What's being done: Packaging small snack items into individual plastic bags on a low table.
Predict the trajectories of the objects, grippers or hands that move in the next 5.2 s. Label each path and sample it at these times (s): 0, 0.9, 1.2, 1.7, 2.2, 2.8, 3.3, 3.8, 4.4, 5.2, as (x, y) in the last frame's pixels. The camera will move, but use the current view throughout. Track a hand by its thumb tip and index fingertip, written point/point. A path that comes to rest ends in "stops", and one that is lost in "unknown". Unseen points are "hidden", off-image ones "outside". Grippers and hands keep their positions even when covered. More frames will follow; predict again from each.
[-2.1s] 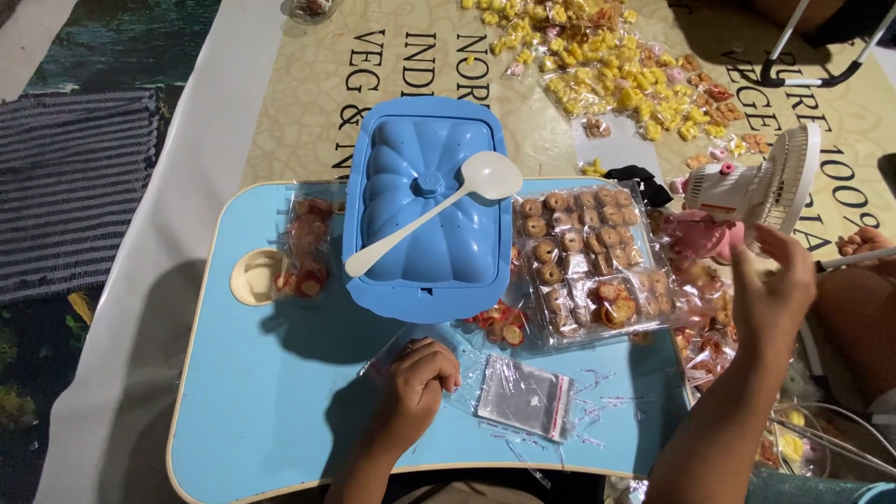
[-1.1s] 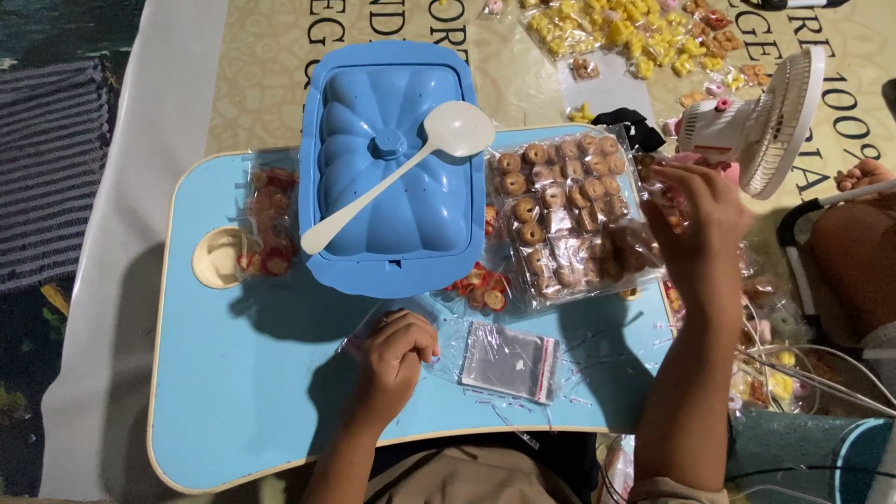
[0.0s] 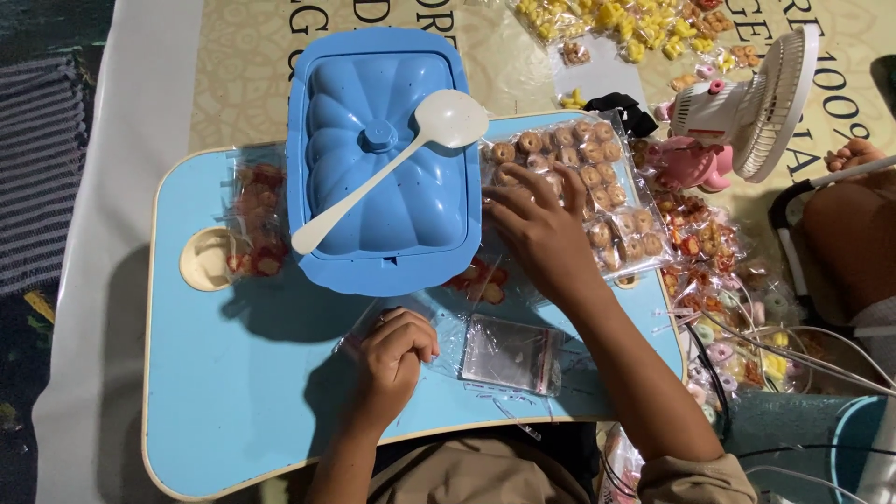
small clear packet of red-orange snacks: (490, 210) (707, 149) hidden hidden hidden hidden hidden hidden hidden hidden
small clear packet of red-orange snacks: (463, 277) (463, 277) (463, 277) (463, 277) (485, 257) (487, 253) (482, 263) (479, 263) (481, 261) (711, 175)
right hand: (486, 226)/(482, 206) (726, 161)/(737, 149) (701, 169)/(708, 151) (487, 292)/(493, 247) (498, 253)/(506, 234) (488, 245)/(499, 231) (485, 247)/(491, 225) (484, 249)/(490, 227) (489, 251)/(491, 232) (738, 179)/(756, 172)

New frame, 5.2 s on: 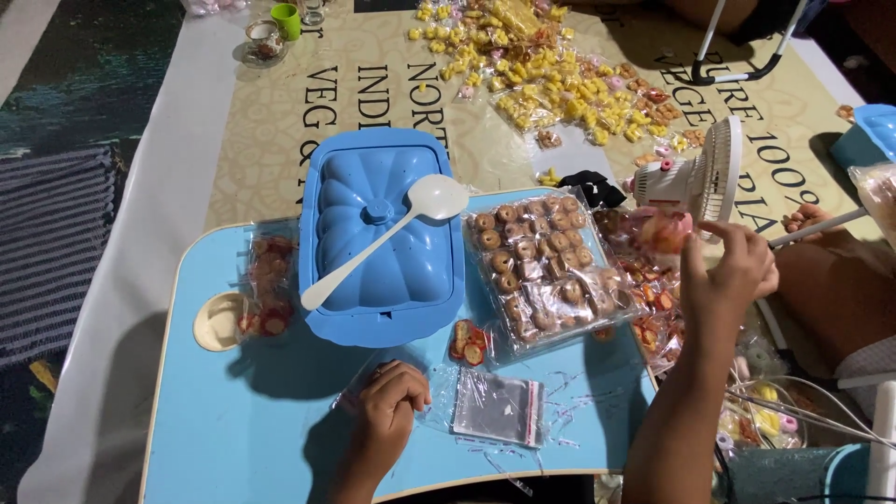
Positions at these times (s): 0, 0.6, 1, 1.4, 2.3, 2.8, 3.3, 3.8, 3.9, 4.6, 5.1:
small clear packet of red-orange snacks: (469, 343) (469, 343) (467, 341) (488, 325) (699, 219) (693, 215) (696, 211) (700, 210) (701, 210) hidden hidden
right hand: (686, 234)/(701, 228) (479, 368)/(464, 326) (478, 362)/(462, 308) (491, 348)/(485, 318) (683, 238)/(731, 210) (683, 236)/(729, 208) (686, 236)/(725, 208) (691, 236)/(726, 210) (691, 236)/(727, 211) (700, 240)/(723, 209) (696, 255)/(719, 207)

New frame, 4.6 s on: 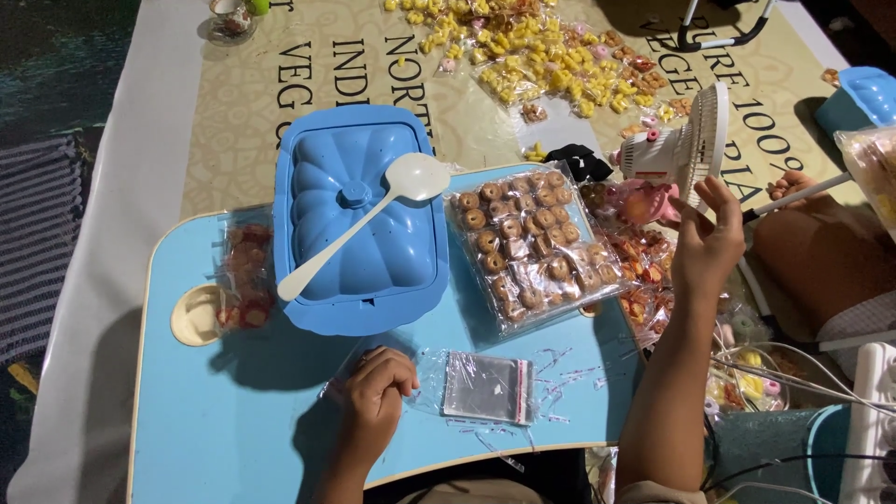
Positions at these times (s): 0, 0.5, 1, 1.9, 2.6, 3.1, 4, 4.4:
right hand: (687, 211)/(710, 178) (682, 226)/(706, 175) (674, 230)/(700, 172) (650, 225)/(675, 176) (644, 206)/(653, 201) (585, 252)/(583, 248) stops

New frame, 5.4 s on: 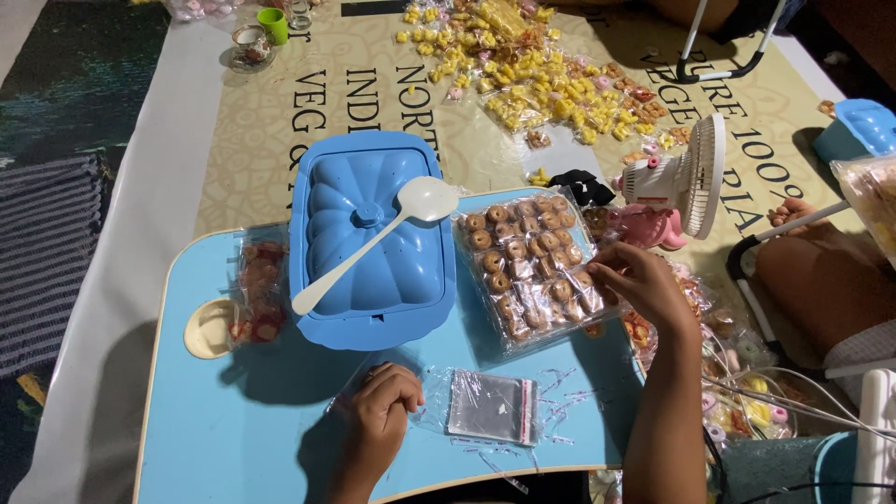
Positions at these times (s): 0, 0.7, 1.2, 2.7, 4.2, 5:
left hand: (403, 399)/(407, 410) (402, 399)/(405, 410) (394, 403)/(398, 412) (492, 253)/(521, 244) (454, 291)/(459, 253) (297, 288)/(287, 308)
right hand: (589, 273)/(592, 274) (579, 292)/(580, 280) (596, 265)/(594, 263) (460, 320)/(484, 288) (669, 248)/(663, 237) (498, 257)/(483, 250)

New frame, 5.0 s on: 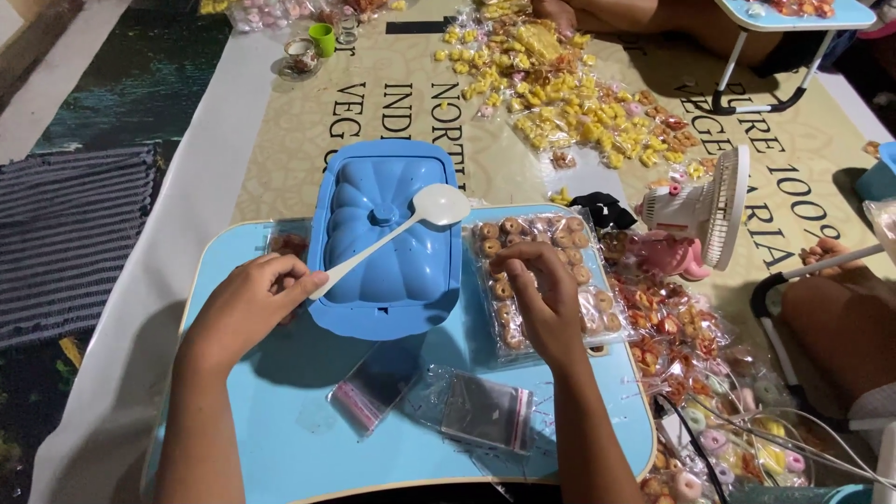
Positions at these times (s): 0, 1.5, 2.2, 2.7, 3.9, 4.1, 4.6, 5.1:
white plastic spoon: (400, 231) (579, 220) stops
blue ribbed container lid: (384, 220) (386, 216) (386, 213) (387, 142) (389, 163) (385, 165) (384, 193) (386, 217)
left hand: (321, 275)/(309, 294) (385, 227)/(386, 206) (381, 209)/(379, 192) (384, 136)/(380, 117) (389, 156)/(382, 136) (390, 157)/(383, 136) (392, 189)/(383, 174) (391, 218)/(386, 200)
right hand: (509, 262)/(496, 255) (534, 252)/(514, 249) stops

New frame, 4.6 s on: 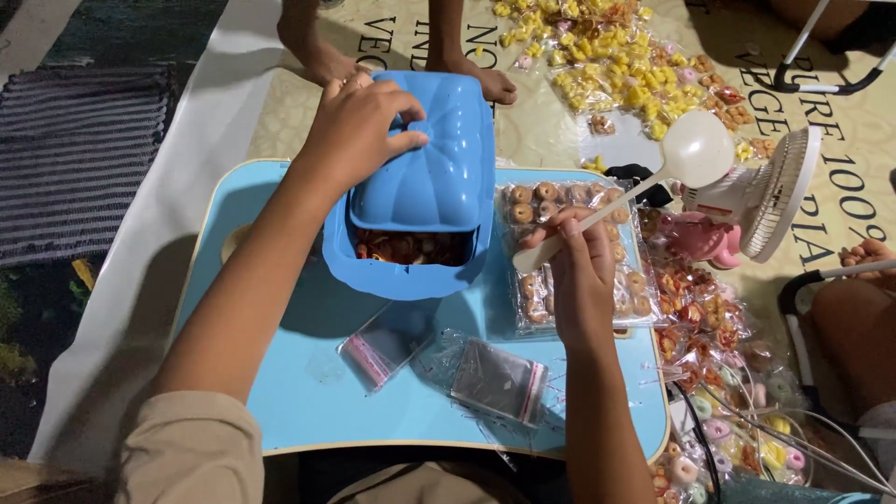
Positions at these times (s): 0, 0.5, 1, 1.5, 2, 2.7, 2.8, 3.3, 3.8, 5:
white plastic spoon: (630, 196) (630, 195) (493, 160) (435, 152) (445, 165) stops
blue ribbed container lid: (413, 144) (414, 171) (399, 165) stops
small clear packet of red-orange snacks: hidden hidden (281, 243) (281, 243) (281, 243) (281, 243) (281, 243) (281, 243) (281, 243) (312, 287)
left hand: (420, 140)/(412, 123) (418, 173)/(414, 152) (409, 179)/(393, 146) (346, 145)/(321, 106) (247, 165)/(226, 140) (241, 220)/(227, 196) (245, 223)/(231, 198) (252, 225)/(241, 202) (267, 224)/(256, 209) (275, 278)/(272, 263)
right hand: (574, 224)/(557, 219) (571, 222)/(553, 219) (509, 225)/(498, 210) (462, 191)/(468, 187) (477, 190)/(487, 188) (540, 219)/(541, 208) (543, 220)/(544, 209) (545, 222)/(544, 212) (540, 221)/(533, 212) (499, 287)/(497, 256)

